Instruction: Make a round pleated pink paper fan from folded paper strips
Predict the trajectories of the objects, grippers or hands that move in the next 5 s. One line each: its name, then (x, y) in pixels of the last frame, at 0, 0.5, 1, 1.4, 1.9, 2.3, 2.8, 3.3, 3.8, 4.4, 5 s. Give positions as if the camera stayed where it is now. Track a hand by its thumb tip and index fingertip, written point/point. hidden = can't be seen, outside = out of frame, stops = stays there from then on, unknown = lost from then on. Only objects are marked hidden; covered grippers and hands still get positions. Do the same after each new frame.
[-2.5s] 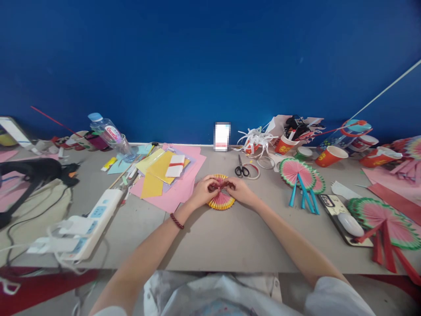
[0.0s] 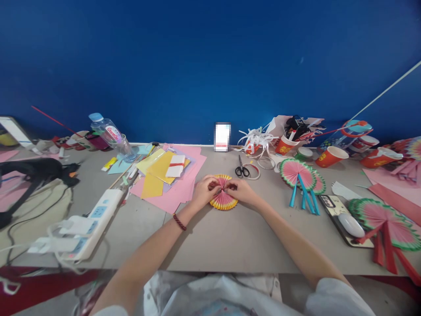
right hand: (227, 190)/(225, 191) (225, 189)/(223, 191) (224, 189)/(223, 191) (225, 189)/(224, 192) (225, 189)/(225, 191) (226, 188)/(226, 190) (227, 187)/(226, 189) (225, 185)/(223, 186) (224, 185)/(223, 182) (224, 186)/(221, 180) (225, 187)/(219, 180)

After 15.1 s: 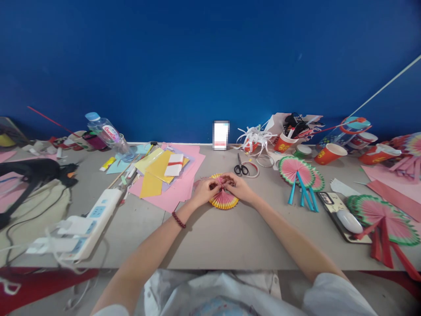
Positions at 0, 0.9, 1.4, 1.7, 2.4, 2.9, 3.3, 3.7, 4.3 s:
right hand: (225, 186)/(220, 178) (225, 186)/(223, 188) (225, 188)/(224, 190) (224, 187)/(224, 190) (226, 188)/(225, 191) (225, 187)/(224, 189) stops

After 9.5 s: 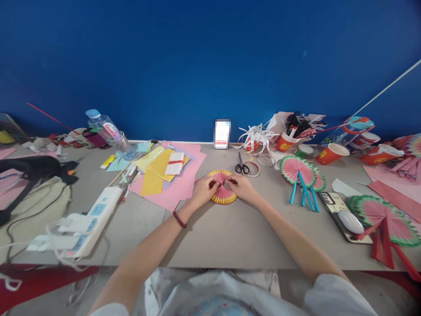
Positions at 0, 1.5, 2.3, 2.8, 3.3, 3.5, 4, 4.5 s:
pink pleated paper fan with yellow rim: (222, 186) (221, 185) (222, 186) (221, 183) (220, 180) (221, 182) (221, 181) (222, 178)

